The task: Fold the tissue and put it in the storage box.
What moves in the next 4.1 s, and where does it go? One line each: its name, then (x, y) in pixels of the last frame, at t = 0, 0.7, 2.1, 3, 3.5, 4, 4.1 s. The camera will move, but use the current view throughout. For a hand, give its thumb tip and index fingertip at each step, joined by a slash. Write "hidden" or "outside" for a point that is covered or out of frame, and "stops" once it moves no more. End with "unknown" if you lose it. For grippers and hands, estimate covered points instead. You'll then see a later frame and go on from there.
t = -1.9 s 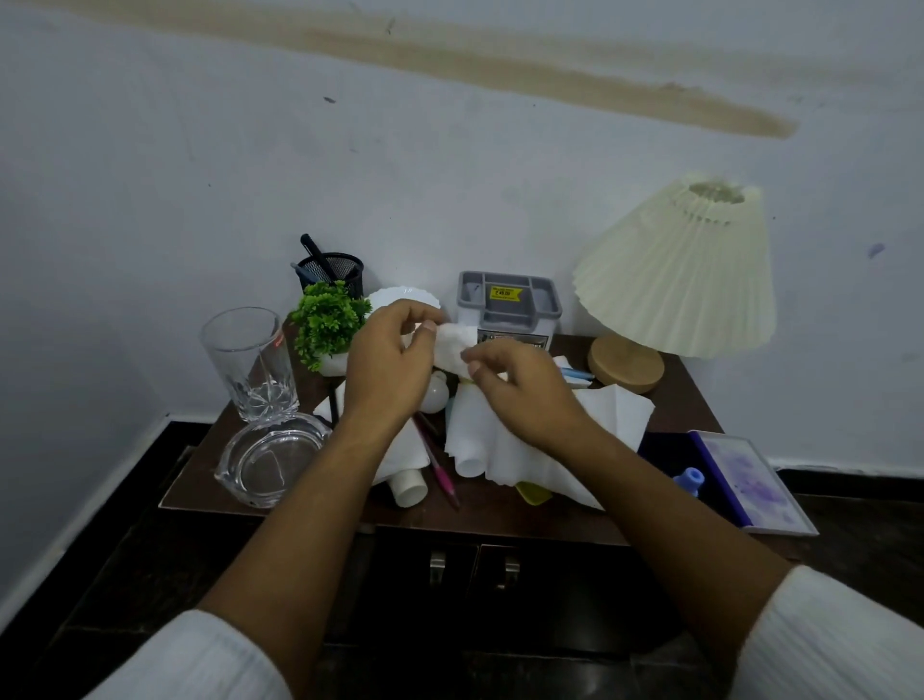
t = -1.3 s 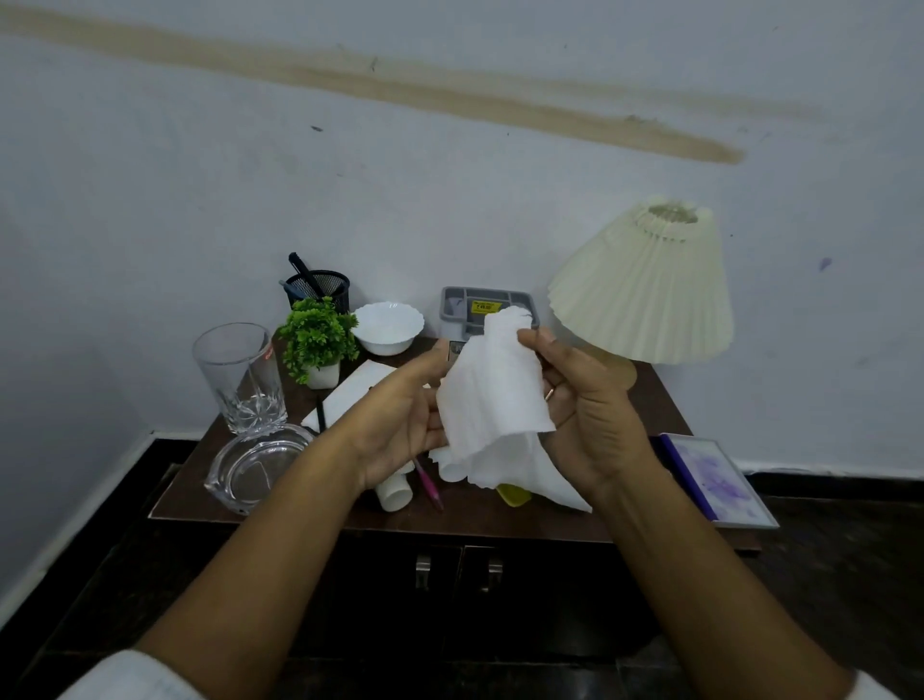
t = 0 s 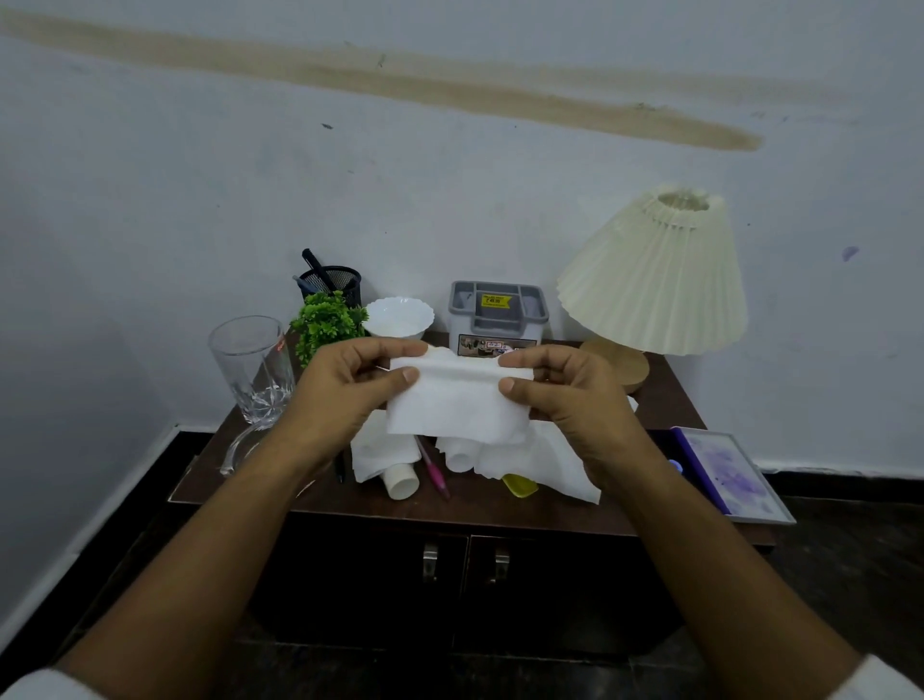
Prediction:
white tissue: (459, 400) (468, 410) (455, 398) (440, 403) (449, 421) (467, 420) (475, 431)
left hand: (413, 376)/(423, 351) (419, 384)/(423, 378) (445, 366)/(451, 362) (452, 368)/(444, 358) (429, 361)/(433, 362) (456, 377)/(463, 381) (462, 380)/(469, 384)
right hand: (505, 385)/(504, 365) (512, 387)/(513, 389) (479, 387)/(463, 394) (471, 396)/(455, 414) (472, 398)/(469, 395) (479, 388)/(467, 400) (479, 385)/(466, 401)

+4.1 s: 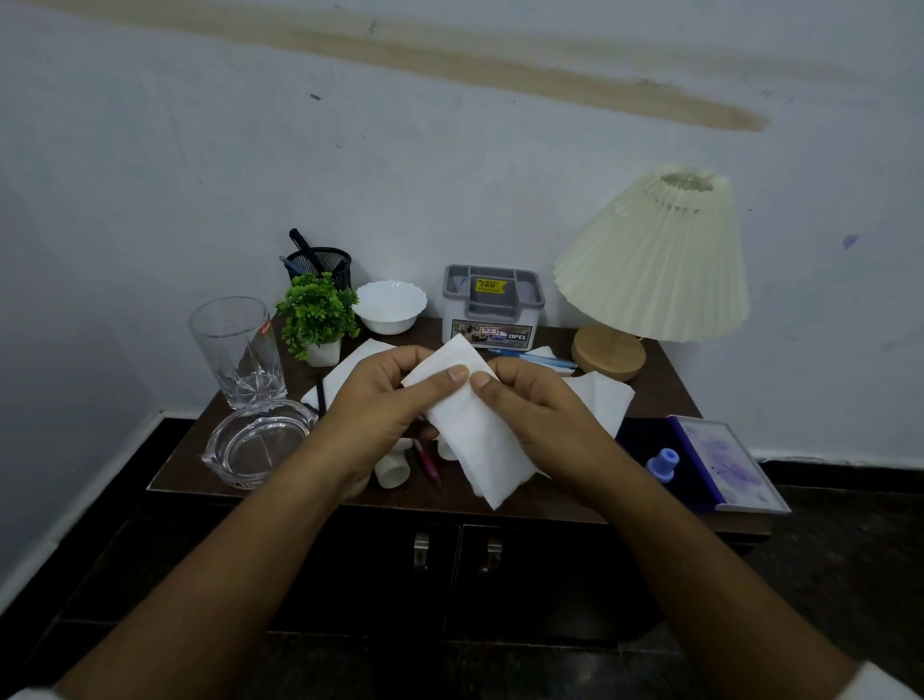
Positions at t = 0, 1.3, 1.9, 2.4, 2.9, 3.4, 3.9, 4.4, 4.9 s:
white tissue: (469, 419) (475, 397) (475, 373) (477, 377) (449, 286) (450, 286) (436, 302) (479, 232) (478, 219)
gray plastic storage box: (492, 306) (492, 306) (492, 306) (492, 306) (492, 306) (491, 303) (482, 320) (473, 327) (473, 327)
left hand: (456, 365)/(463, 369) (471, 398)/(481, 371) (456, 364)/(461, 337) (464, 383)/(471, 337) (440, 305)/(431, 252) (445, 268)/(448, 260) (432, 279)/(436, 272) (447, 235)/(463, 194) (443, 244)/(462, 202)
right hand: (474, 371)/(460, 387) (497, 365)/(491, 363) (495, 380)/(512, 366) (504, 392)/(493, 349) (506, 341)/(518, 298) (516, 330)/(522, 297) (509, 343)/(513, 314) (482, 243)/(488, 230) (496, 247)/(482, 225)

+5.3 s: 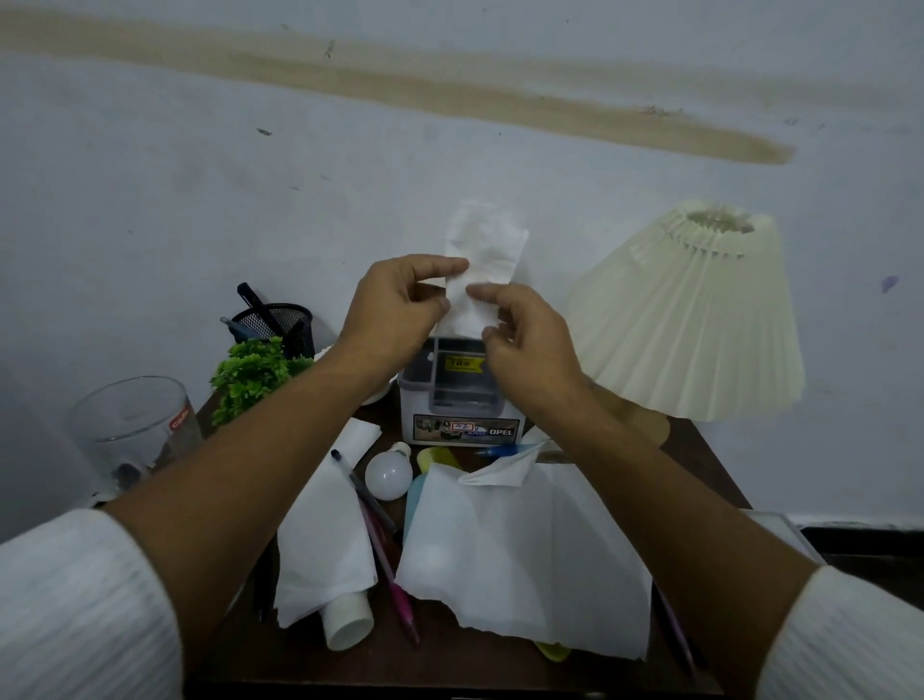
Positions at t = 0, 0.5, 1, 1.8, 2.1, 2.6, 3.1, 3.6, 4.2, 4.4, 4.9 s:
white tissue: (479, 270) (469, 278) (468, 302) (470, 319) (472, 317) (472, 320) (470, 321) (462, 322) stops
white tissue: (502, 468) (502, 468) (502, 468) (502, 468) (502, 468) (502, 468) (502, 468) (502, 468) (511, 469) (510, 470) (453, 414)
left hand: (437, 304)/(457, 262) (434, 320)/(452, 283) (435, 340)/(454, 316) (430, 333)/(457, 316) (432, 335)/(456, 322) (432, 334)/(454, 320) (438, 338)/(450, 319) (432, 344)/(436, 316) (415, 426)/(437, 402) (426, 425)/(445, 405) (423, 446)/(443, 374)
right hand: (487, 331)/(473, 289) (486, 360)/(472, 331) (484, 353)/(480, 336) (489, 352)/(473, 342) (482, 349)/(475, 327) (486, 353)/(478, 325) (485, 355)/(479, 331) (469, 377)/(480, 352) (532, 474)/(535, 429) (519, 482)/(520, 425) (484, 396)/(487, 381)

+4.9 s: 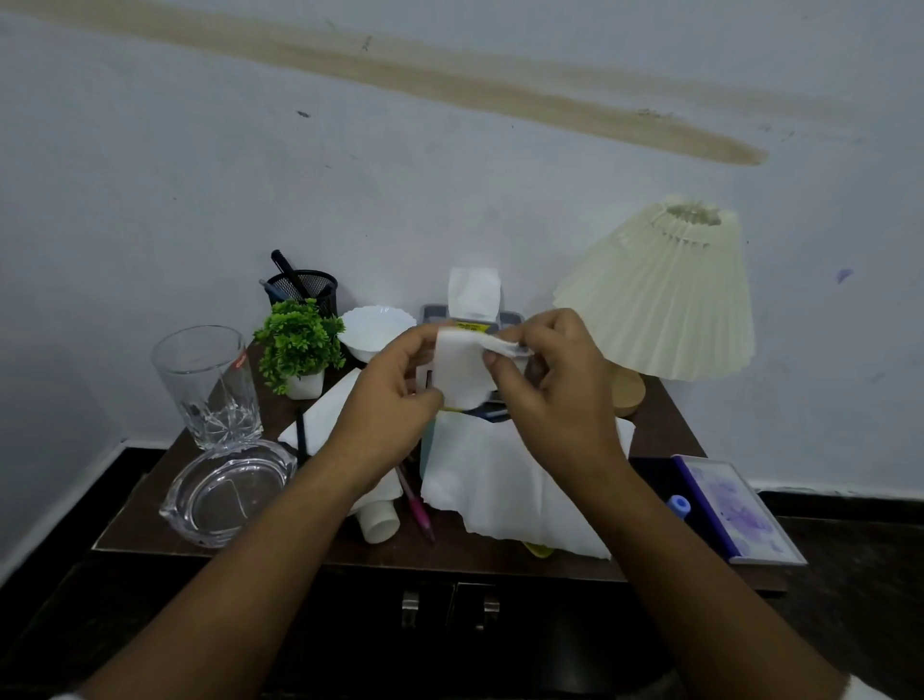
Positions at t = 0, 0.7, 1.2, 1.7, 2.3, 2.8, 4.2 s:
white tissue: (468, 365) (465, 370) (477, 384) (483, 387) (475, 440) (461, 441) (477, 413)
left hand: (441, 392)/(460, 333) (440, 355)/(455, 347) (449, 365)/(462, 367) (462, 396)/(466, 394) (459, 402)/(459, 384) (459, 378)/(464, 381) (426, 397)/(432, 395)
right hand: (494, 351)/(496, 339) (500, 365)/(502, 357) (526, 347)/(504, 345) (507, 366)/(523, 339) (482, 398)/(480, 406) (472, 402)/(471, 429) (517, 381)/(510, 376)

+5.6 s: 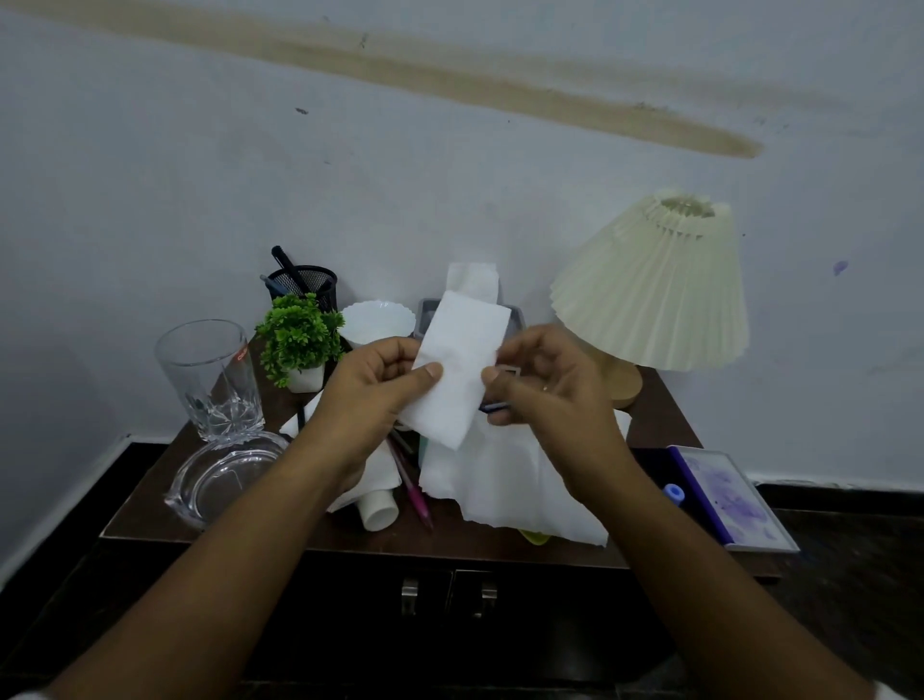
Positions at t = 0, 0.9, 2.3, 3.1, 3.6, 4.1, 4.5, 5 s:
white tissue: (458, 367) (464, 271) (416, 282) (438, 295) stops
white tissue: (508, 481) (508, 481) (508, 481) (531, 467) (493, 464) (488, 464) (477, 388) (515, 407)
left hand: (435, 368)/(443, 356) (368, 280)/(402, 299) (358, 276)/(394, 293) (491, 352)/(520, 374) (465, 426)/(445, 389) (459, 412)/(455, 384) (443, 343)/(444, 323) (475, 367)/(471, 337)
right hand: (491, 372)/(501, 353) (467, 310)/(469, 278) (438, 326)/(426, 319) (573, 410)/(583, 387) (509, 452)/(520, 419) (497, 446)/(511, 412) (496, 418)/(497, 396) (558, 356)/(545, 337)

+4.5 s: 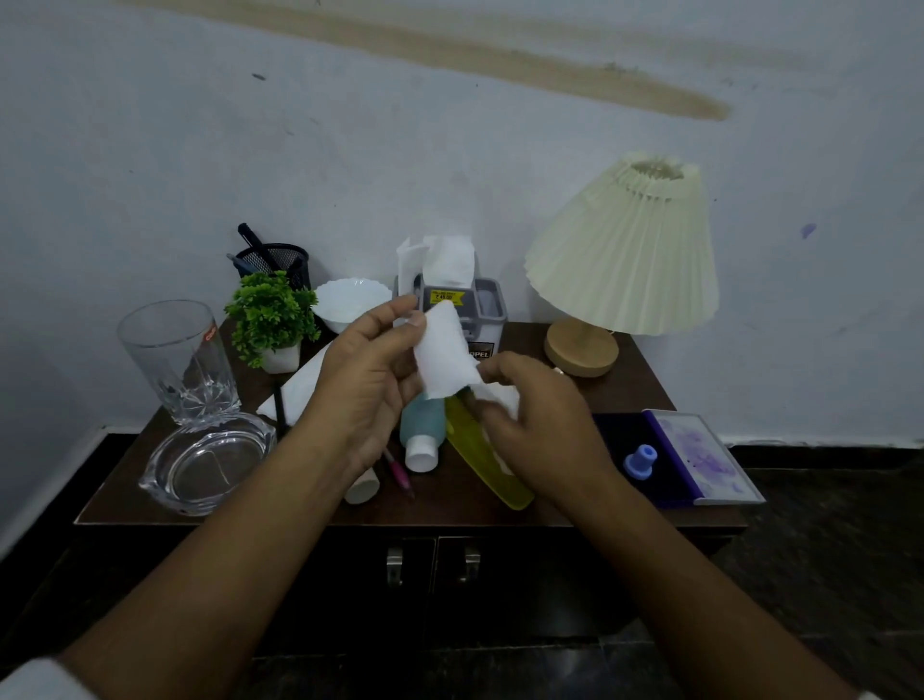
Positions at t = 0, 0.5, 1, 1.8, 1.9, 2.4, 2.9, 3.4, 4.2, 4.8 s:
white tissue: (455, 361) (493, 377) (470, 396) (456, 408) (452, 404) (462, 361) (465, 373) (460, 397) (446, 388) (461, 417)
left hand: (416, 315)/(417, 295) (448, 337)/(444, 308) (431, 354)/(430, 297) (456, 350)/(458, 349) (465, 363)/(468, 347) (434, 349)/(437, 322) (396, 336)/(416, 317) (435, 352)/(441, 349) (424, 327)/(434, 334) (459, 358)/(470, 359)
right hand: (472, 387)/(473, 366) (530, 322)/(517, 304) (507, 359)/(517, 327) (473, 384)/(482, 366) (478, 379)/(482, 376) (509, 364)/(511, 342) (537, 364)/(517, 352) (520, 344)/(505, 330) (479, 378)/(472, 393) (471, 376)/(470, 400)

